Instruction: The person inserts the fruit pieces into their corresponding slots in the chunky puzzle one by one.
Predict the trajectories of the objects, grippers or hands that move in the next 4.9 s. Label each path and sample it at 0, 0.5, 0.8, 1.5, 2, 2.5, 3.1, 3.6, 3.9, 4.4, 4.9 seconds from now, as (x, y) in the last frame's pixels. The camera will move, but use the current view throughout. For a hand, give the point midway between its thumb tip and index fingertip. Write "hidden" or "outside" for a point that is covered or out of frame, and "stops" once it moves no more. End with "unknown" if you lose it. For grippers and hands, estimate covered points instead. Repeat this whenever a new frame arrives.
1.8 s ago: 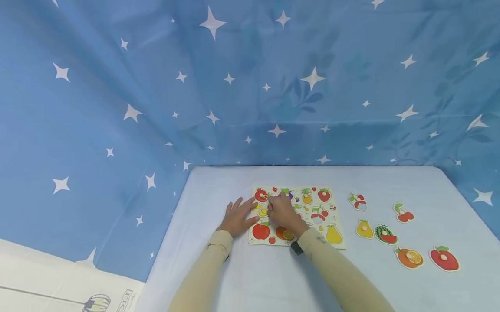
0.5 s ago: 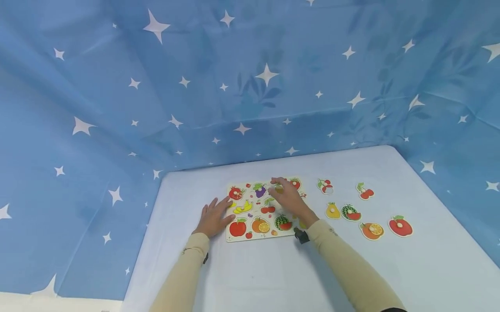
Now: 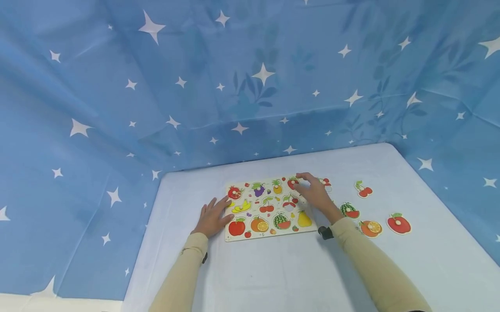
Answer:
red cherry puzzle piece: (363, 189) (363, 189) (363, 189) (362, 187) (358, 188) (327, 186) (291, 191) (271, 201) (267, 203) stops
right hand: (299, 181) (324, 178) (342, 178) (365, 187) (363, 188) (333, 186) (297, 191) (277, 200) (271, 202) (268, 204) (267, 205)

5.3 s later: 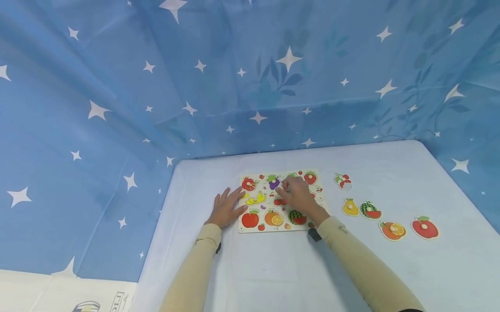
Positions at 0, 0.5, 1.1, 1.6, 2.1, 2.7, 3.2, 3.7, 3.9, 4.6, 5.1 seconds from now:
red and white radish puzzle piece: (343, 181) (343, 181) (343, 181) (343, 181) (342, 182) (337, 181) (320, 188) (307, 197) stops
right hand: (285, 192) (303, 180) (336, 177) (347, 182) (349, 182) (346, 181) (328, 186) (314, 196) stops

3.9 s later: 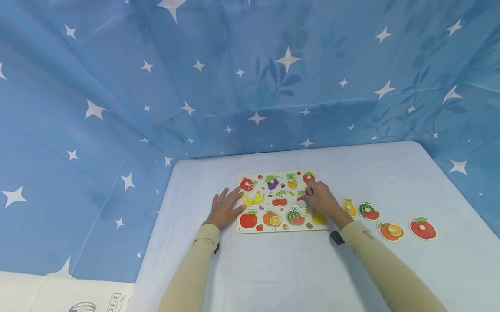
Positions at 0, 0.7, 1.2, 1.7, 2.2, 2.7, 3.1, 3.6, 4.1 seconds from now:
right hand: (310, 198) (310, 199) (311, 196) (326, 186) (347, 187) (387, 198) (414, 213) (430, 232) (429, 230)

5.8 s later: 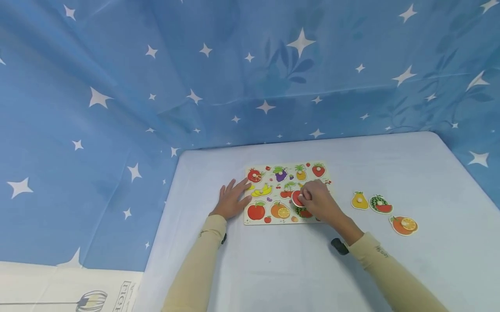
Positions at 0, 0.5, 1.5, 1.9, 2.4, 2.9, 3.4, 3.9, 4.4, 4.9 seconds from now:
red apple puzzle piece: (300, 198) (266, 204) (253, 210) stops
right hand: (308, 200) (273, 204) (258, 211) (258, 211) (256, 210) (256, 208) (279, 201) (336, 197) (388, 205) (416, 227)

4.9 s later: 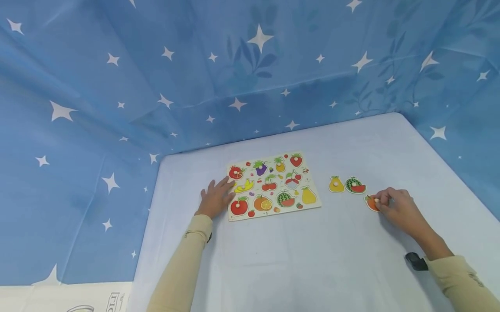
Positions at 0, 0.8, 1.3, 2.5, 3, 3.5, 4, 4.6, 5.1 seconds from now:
orange fruit puzzle piece: (376, 203) (354, 196) (321, 189) (262, 203) stops
right hand: (385, 204) (363, 197) (330, 189) (267, 201) (265, 201) (265, 200) (280, 192) (314, 183) (349, 180)

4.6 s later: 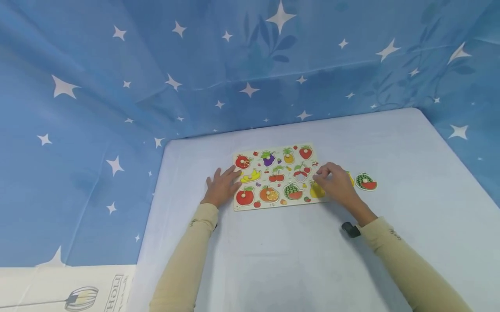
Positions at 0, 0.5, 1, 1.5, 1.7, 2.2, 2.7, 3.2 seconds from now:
watermelon puzzle piece: (366, 182) (366, 182) (366, 182) (365, 182) (361, 179) (334, 180) (301, 188) hidden
right hand: (324, 178) (362, 177) (376, 183) (376, 182) (373, 180) (345, 182) (310, 190) unknown

